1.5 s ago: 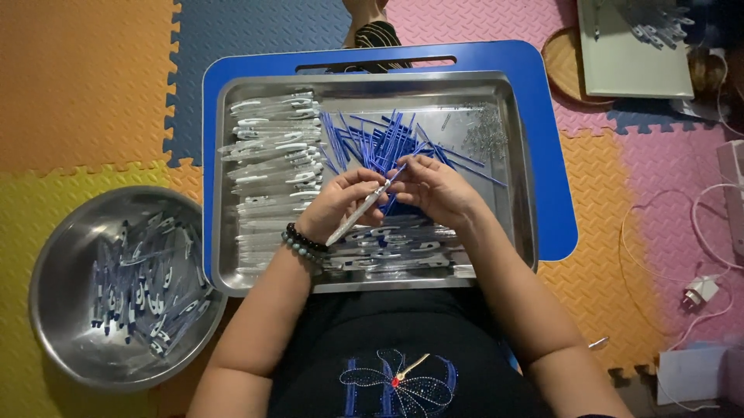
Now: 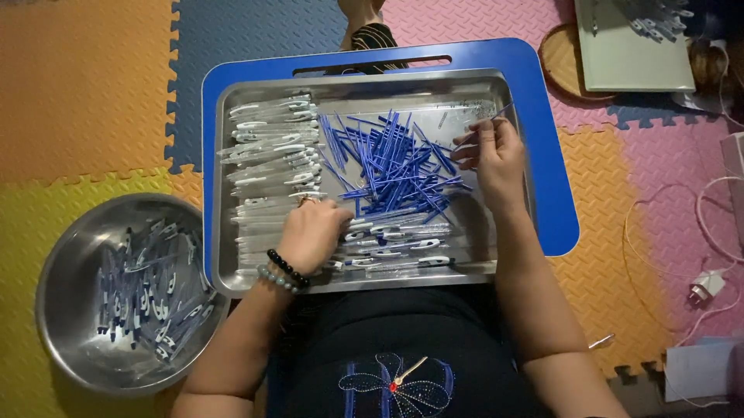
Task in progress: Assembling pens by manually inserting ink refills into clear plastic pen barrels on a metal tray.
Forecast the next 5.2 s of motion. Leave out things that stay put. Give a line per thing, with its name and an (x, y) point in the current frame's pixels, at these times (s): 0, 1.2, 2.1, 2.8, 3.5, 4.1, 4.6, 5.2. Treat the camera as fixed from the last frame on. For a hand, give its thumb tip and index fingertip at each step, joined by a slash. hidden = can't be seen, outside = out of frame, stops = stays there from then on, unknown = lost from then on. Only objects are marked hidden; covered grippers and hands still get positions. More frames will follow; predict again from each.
clear pen barrel with white clip: hidden (376, 198) (377, 205) (380, 218) (372, 220) (351, 208) (336, 207) (350, 198)
thin blue refill rod: (484, 125) (411, 174) (411, 193) (412, 170) (412, 149) (401, 162) (392, 172) (391, 189)
left hand: (341, 225)/(345, 226) (364, 164)/(369, 159) (365, 170)/(366, 166) (382, 185)/(384, 180) (377, 184)/(381, 171) (369, 178)/(376, 179) (364, 174)/(370, 176) (368, 174)/(373, 183)
right hand: (488, 121)/(474, 130) (383, 191)/(388, 180) (378, 190)/(379, 187) (388, 176)/(390, 175) (418, 150)/(419, 139) (390, 178)/(384, 189) (415, 156)/(411, 161) (403, 166)/(399, 172)

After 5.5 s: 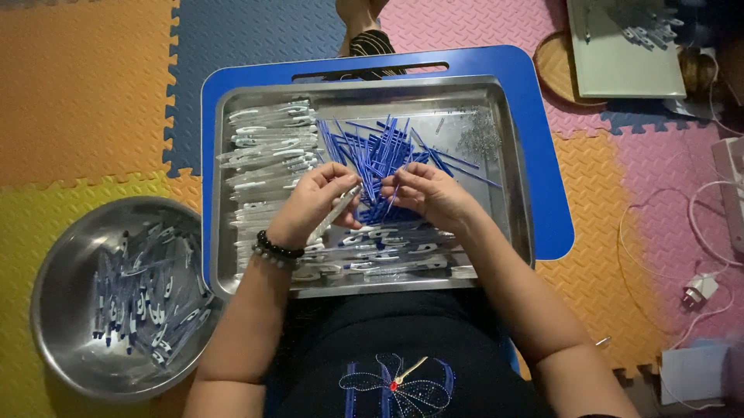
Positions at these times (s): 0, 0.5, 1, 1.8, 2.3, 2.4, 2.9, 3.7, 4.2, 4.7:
clear pen barrel with white clip: (334, 214) (261, 192) (267, 201) (267, 210) stops
clear pen barrel with white clip: hidden hidden hidden hidden (374, 191) (376, 196) (380, 202) (379, 201) (380, 203) (390, 222)
thin blue refill rod: (396, 186) hidden hidden (475, 126) (450, 138) (437, 148) (414, 171) (414, 183) (415, 168) hidden
left hand: (355, 173)/(356, 176) (280, 182)/(287, 165) (293, 203)/(297, 200) (337, 256)/(337, 248) (366, 206)/(373, 177) (371, 199)/(375, 172) (379, 203)/(378, 173) (380, 204)/(376, 175) (379, 202)/(377, 175) (388, 223)/(396, 194)
right hand: (402, 170)/(403, 173) (391, 208)/(394, 203) (395, 220)/(398, 215) (469, 133)/(468, 142) (422, 154)/(422, 144) (411, 162)/(412, 154) (386, 186)/(394, 176) (383, 196)/(392, 187) (396, 182)/(408, 145) (398, 176)/(400, 183)

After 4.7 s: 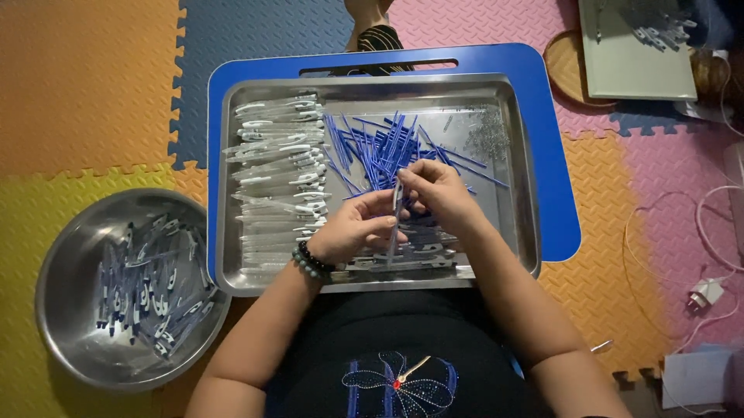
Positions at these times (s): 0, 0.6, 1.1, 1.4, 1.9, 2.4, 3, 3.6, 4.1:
clear pen barrel with white clip: (395, 219) (392, 224) (360, 185) (361, 191) (371, 206) (377, 199) (378, 205) (378, 204) (393, 227)
left hand: (393, 220)/(401, 192) (388, 222)/(399, 197) (355, 179)/(358, 154) (358, 186)/(359, 165) (368, 203)/(369, 182) (376, 199)/(377, 179) (380, 201)/(376, 180) (379, 202)/(374, 181) (395, 226)/(396, 198)
right hand: (404, 173)/(406, 180) (407, 172)/(406, 178) (401, 175)/(402, 171) (387, 185)/(392, 178) (391, 162)/(391, 161) (388, 194)/(392, 183) (381, 199)/(389, 189) (393, 189)/(408, 146) (396, 181)/(400, 188)

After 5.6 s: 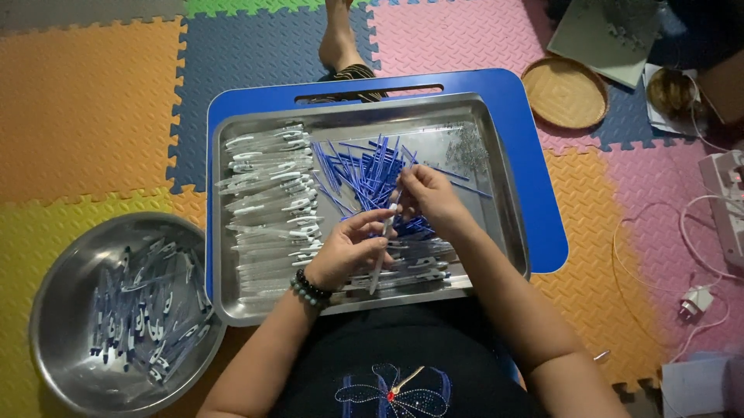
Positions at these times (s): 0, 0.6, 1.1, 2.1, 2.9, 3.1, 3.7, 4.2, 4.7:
clear pen barrel with white clip: hidden hidden hidden hidden (400, 233) (405, 215) (382, 213) stops
thin blue refill rod: (408, 172) (467, 39) (502, 108) hidden (429, 152) (440, 155) (416, 178) (418, 179) (419, 189)
left hand: (383, 241)/(389, 209) (376, 233)/(382, 206) (377, 225)/(379, 203) (168, 260)/(159, 241) (388, 231)/(391, 227) (386, 206)/(390, 195) (362, 184)/(367, 173) (372, 192)/(375, 174) (375, 192)/(376, 174)
right hand: (404, 169)/(401, 183) (465, 33)/(456, 33) (487, 117)/(489, 118) (446, 178)/(446, 176) (426, 160)/(416, 157) (421, 170)/(420, 158) (396, 190)/(399, 186) (393, 193)/(398, 187) (387, 204)/(392, 193)

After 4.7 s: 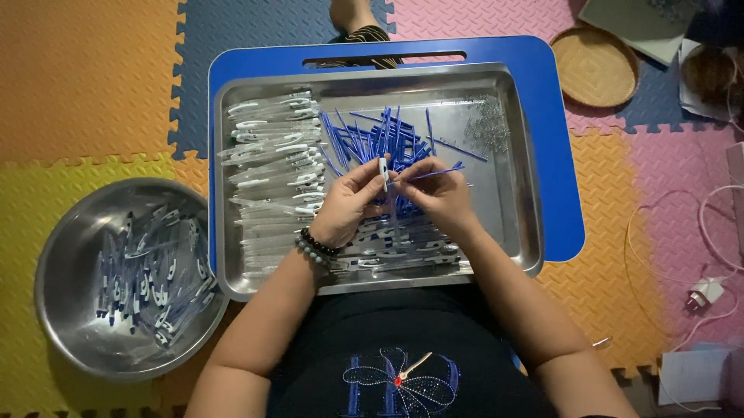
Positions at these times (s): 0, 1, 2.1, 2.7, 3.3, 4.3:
clear pen barrel with white clip: (389, 200) (390, 202) (385, 233) (384, 220) (378, 230) (168, 293)
thin blue refill rod: (430, 174) (428, 174) (501, 148) (405, 158) (421, 170) (526, 122)
left hand: (383, 176)/(385, 155) (386, 178)/(384, 161) (394, 208)/(402, 181) (386, 191)/(392, 171) (388, 196)/(396, 190) (165, 271)/(147, 259)
right hand: (395, 189)/(401, 177) (404, 183)/(406, 169) (475, 136)/(469, 141) (413, 166)/(403, 157) (429, 158)/(422, 161) (520, 124)/(526, 124)

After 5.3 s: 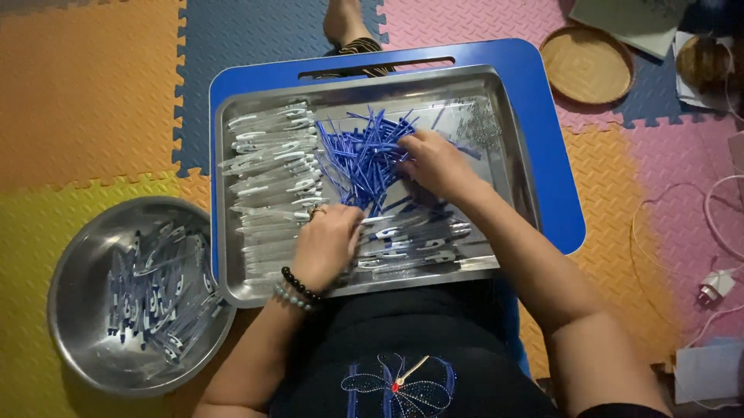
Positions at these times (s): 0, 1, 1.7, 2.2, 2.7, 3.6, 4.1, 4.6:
clear pen barrel with white clip: (384, 218) (384, 211) (383, 208) (382, 208) (380, 203) (389, 238) (377, 229) (369, 221)
thin blue refill rod: hidden (422, 161) (421, 177) (416, 187) (424, 168) (437, 135) hidden hidden
left hand: (358, 226)/(360, 218) (377, 186)/(377, 159) (374, 183)/(375, 158) (373, 184)/(372, 160) (370, 180)/(370, 161) (395, 215)/(406, 198) (381, 195)/(390, 177) (376, 188)/(385, 183)
right hand: (403, 166)/(400, 148) (422, 154)/(422, 155) (387, 196)/(393, 184) (385, 198)/(392, 189) (406, 186)/(411, 142) (432, 149)/(421, 146) (415, 163)/(406, 166) (403, 175)/(392, 181)

